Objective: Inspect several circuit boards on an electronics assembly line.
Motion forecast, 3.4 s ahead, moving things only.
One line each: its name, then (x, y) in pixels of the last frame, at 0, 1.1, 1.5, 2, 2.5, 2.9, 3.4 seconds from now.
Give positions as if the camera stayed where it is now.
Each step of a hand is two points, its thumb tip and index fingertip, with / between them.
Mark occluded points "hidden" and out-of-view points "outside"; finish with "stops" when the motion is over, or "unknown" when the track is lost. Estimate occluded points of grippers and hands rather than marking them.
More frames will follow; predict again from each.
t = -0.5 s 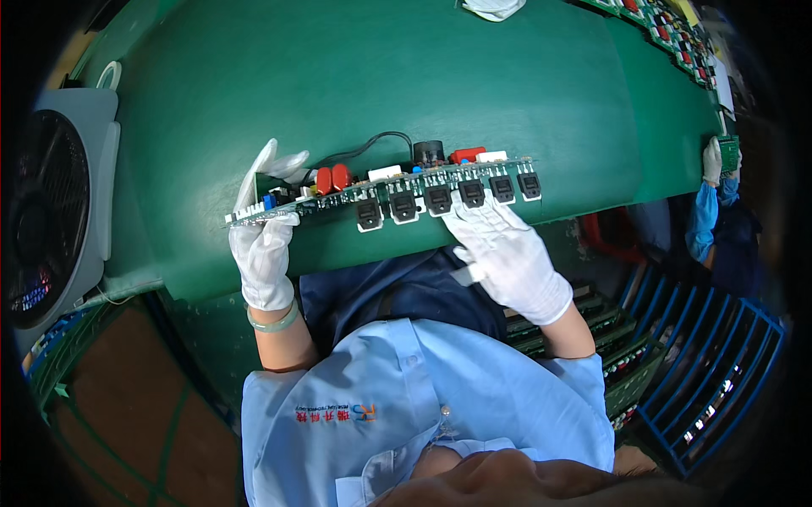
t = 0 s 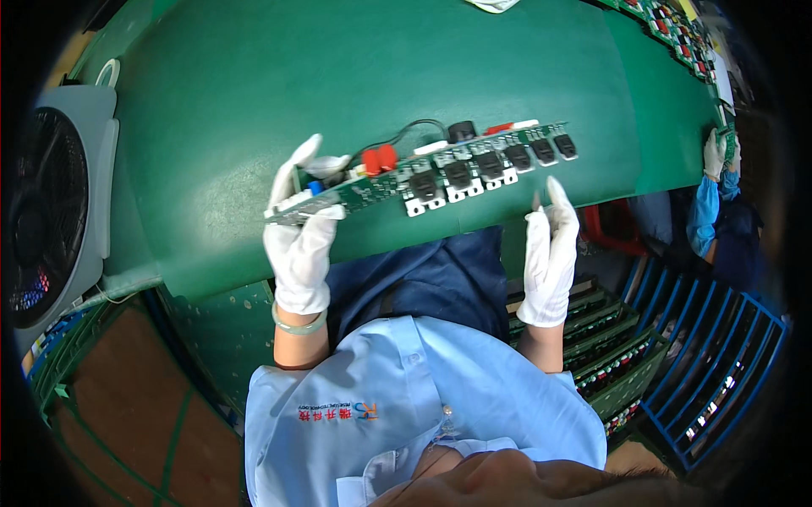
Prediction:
large green circuit board: (421, 172) (438, 184) (427, 169) (369, 167) stops
small metal blade with taped handle: (537, 203) (445, 233) (573, 165) (528, 149) (532, 148) (536, 145) (538, 140)
left hand: (342, 209)/(313, 141) (359, 226)/(324, 158) (350, 205)/(315, 140) (230, 173)/(266, 152) (223, 180)/(261, 156) (230, 182)/(262, 161) (240, 174)/(273, 162)
right hand: (532, 213)/(553, 185) (474, 240)/(456, 212) (554, 168)/(554, 146) (491, 165)/(478, 140) (495, 163)/(483, 137) (495, 159)/(486, 135) (502, 148)/(494, 127)

